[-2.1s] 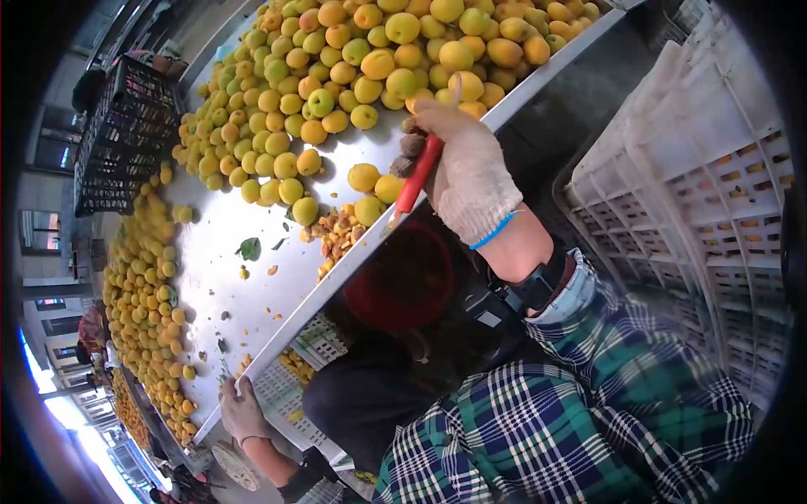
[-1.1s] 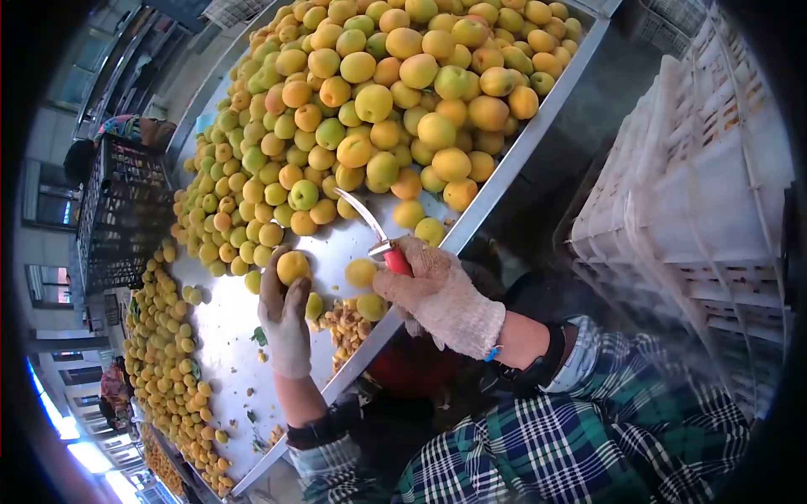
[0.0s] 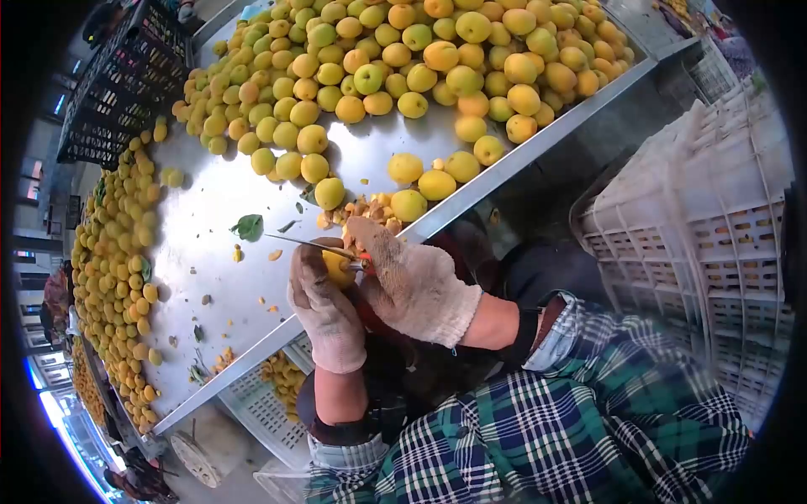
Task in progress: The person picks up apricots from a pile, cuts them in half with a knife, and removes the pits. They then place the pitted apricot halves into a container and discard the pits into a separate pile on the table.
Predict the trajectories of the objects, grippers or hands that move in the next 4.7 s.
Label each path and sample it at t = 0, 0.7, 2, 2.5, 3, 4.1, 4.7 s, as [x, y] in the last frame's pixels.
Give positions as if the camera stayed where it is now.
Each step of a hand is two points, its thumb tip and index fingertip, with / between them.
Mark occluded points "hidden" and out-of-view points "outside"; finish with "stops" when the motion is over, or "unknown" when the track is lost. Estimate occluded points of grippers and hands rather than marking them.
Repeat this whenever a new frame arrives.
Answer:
red-handled curved knife: [353, 257] [358, 273] [351, 495] hidden hidden hidden hidden
yellow-orange apricot: [337, 266] [339, 278] outside hidden hidden outside [458, 445]
left hand: [309, 255]/[336, 245] [312, 274]/[327, 262] outside outside outside [547, 502]/[515, 498] [468, 458]/[460, 445]
right hand: [367, 275]/[355, 220] [359, 291]/[367, 263] outside/[404, 482] outside outside/[418, 479] [434, 425]/[425, 390] [503, 493]/[492, 477]

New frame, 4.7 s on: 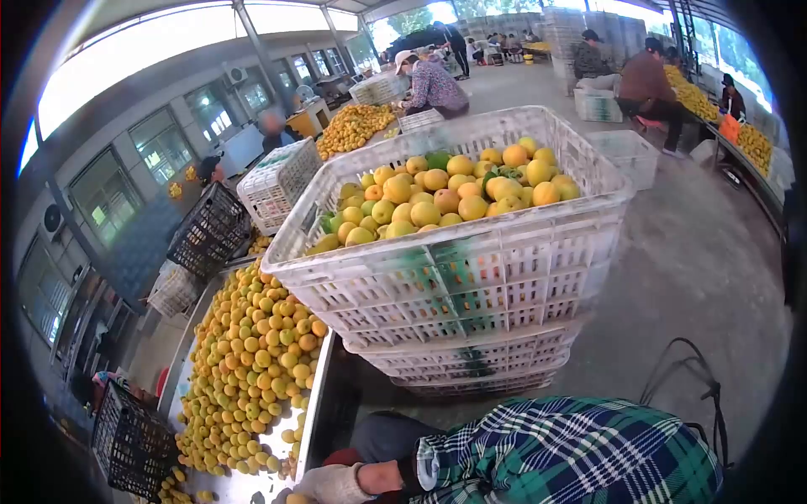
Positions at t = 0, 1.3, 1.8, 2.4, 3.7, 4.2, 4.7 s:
red-handled curved knife: hidden [286, 474] outside [245, 478] [294, 463] [297, 501] [309, 485]
yellow-orange apricot: [299, 499] [272, 501] outside outside outside outside outside
left hand: outside/[289, 494] outside/[262, 495] outside outside outside/[295, 499] outside/[284, 496] outside
right hand: outside [276, 490]/[284, 496] outside [232, 485]/[237, 498] [269, 427]/[269, 442] outside/[285, 503] [287, 483]/[285, 477]

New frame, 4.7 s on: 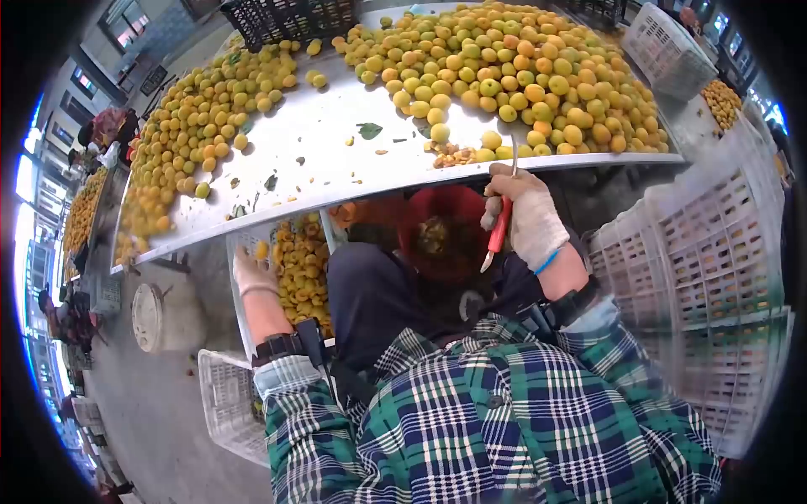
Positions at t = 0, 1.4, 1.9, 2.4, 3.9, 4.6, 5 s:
red-handled curved knife: [504, 208] [555, 113] [548, 118] [536, 115] [470, 123] [454, 134] [449, 145]
yellow-green apricot: [402, 100] [402, 100] [402, 100] [445, 126] [461, 117] [455, 120] [446, 138]
yellow-green apricot: [439, 132] [439, 132] [439, 132] [455, 146] [463, 136] stops
yellow-green apricot: [436, 116] [436, 116] [436, 116] [480, 132] [478, 113] stops
yellow-green apricot: [420, 108] [420, 108] [420, 108] [465, 121] stops
left hand: [238, 246]/[249, 244] [410, 131]/[411, 132] [399, 104]/[392, 94] [439, 111]/[438, 121] [460, 104]/[450, 107] [450, 109]/[447, 121] [447, 119]/[442, 130]
right hand: [496, 177]/[493, 169] [561, 96]/[548, 98] [549, 107]/[539, 109] [535, 104]/[526, 108] [471, 135]/[471, 115] [451, 143]/[460, 125] [450, 158]/[448, 148]

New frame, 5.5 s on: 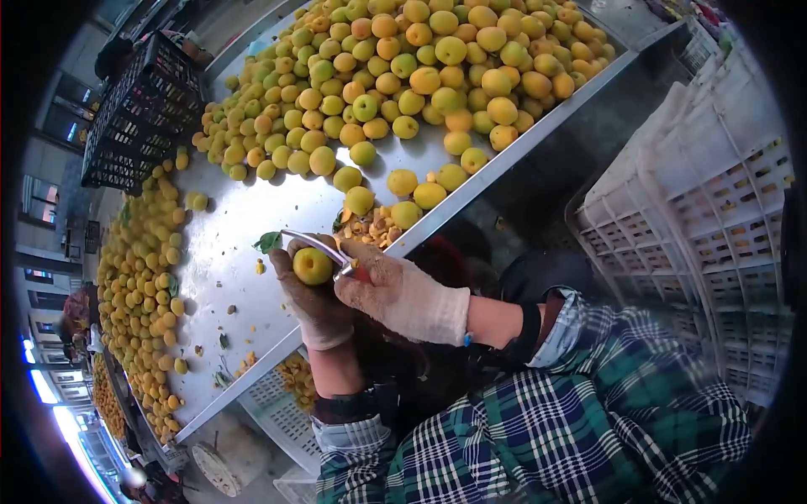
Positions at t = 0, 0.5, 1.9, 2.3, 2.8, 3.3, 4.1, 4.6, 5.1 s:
red-handled curved knife: [349, 266] [337, 267] [334, 282] [352, 269] [357, 268] [372, 267] [358, 271] [361, 267] [342, 269]
yellow-green apricot: [313, 265] [299, 256] [304, 262] [331, 264] [351, 265] [365, 264] [325, 258] [342, 255] [342, 259]
left hand: [277, 251]/[309, 239] [260, 260]/[289, 231] [283, 267]/[311, 248] [347, 268]/[336, 241] [372, 268]/[352, 242] [383, 266]/[360, 242] [301, 264]/[326, 227] [330, 251]/[351, 238] [357, 255]/[349, 243]
right hand: [346, 281]/[341, 245] [332, 287]/[345, 241] [336, 295]/[336, 246] [346, 284]/[335, 256] [358, 267]/[357, 245] [378, 282]/[379, 268] [370, 279]/[367, 263] [372, 270]/[368, 258] [371, 265]/[371, 246]

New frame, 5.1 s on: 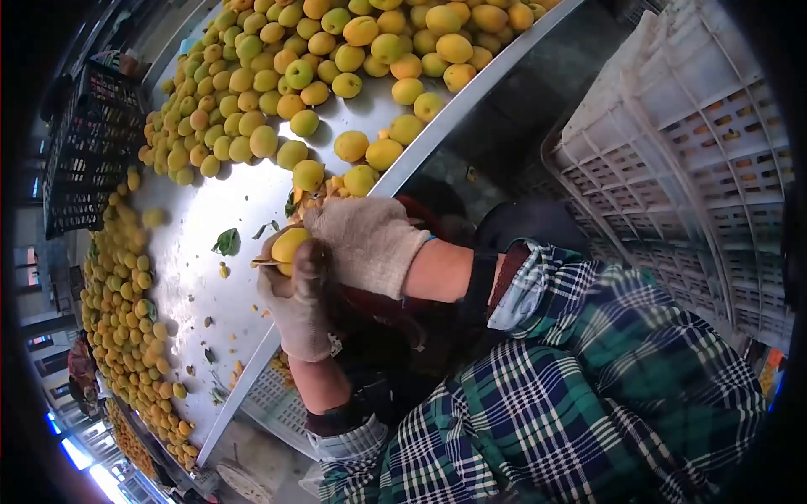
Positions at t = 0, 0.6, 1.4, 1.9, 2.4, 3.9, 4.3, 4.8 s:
red-handled curved knife: [296, 261] [296, 268] [328, 182] [371, 107] [304, 146] [401, 115] [405, 90] [406, 90]
yellow-green apricot: [291, 251] [294, 261] [275, 259] [337, 250] hidden [276, 246] [318, 205] [280, 207]
left hand: [303, 245]/[296, 231] [312, 260]/[293, 232] [225, 248]/[280, 223] [291, 215]/[338, 216] [364, 259]/[347, 228] [291, 233]/[281, 222] [331, 212]/[319, 192] [280, 206]/[279, 196]
right hand: [327, 250]/[325, 227] [323, 278]/[324, 267] [281, 188]/[290, 192] [335, 70]/[317, 110] [264, 160]/[266, 191] [383, 46]/[374, 71] [379, 42]/[386, 60] [378, 42]/[387, 61]

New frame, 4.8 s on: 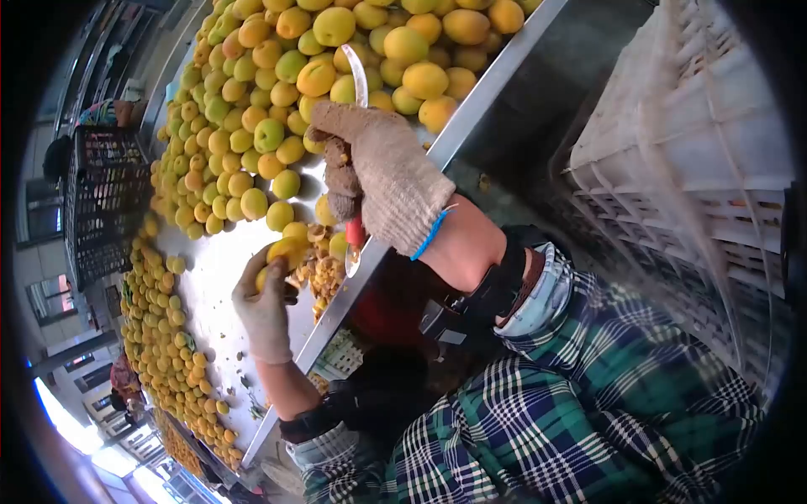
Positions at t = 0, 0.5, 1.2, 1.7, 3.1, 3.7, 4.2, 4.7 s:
red-handled curved knife: [357, 157] [348, 188] [352, 164] [339, 169] [289, 305] [296, 312] [305, 306] [305, 327]
orange apricot: hidden hidden hidden [207, 209] [278, 324] [281, 325] [286, 330] [273, 321]
left hand: [279, 263]/[278, 250] [261, 400]/[238, 390] [216, 264]/[202, 253] [209, 208]/[200, 210] [250, 333]/[278, 293] [260, 327]/[281, 309] [255, 331]/[289, 308] [236, 331]/[271, 299]
right hand: [317, 113]/[330, 131] [314, 132]/[321, 146] [336, 132]/[331, 122] [311, 149]/[322, 147] [304, 315]/[265, 269] [304, 321]/[278, 280] [302, 330]/[280, 288] [309, 344]/[293, 285]

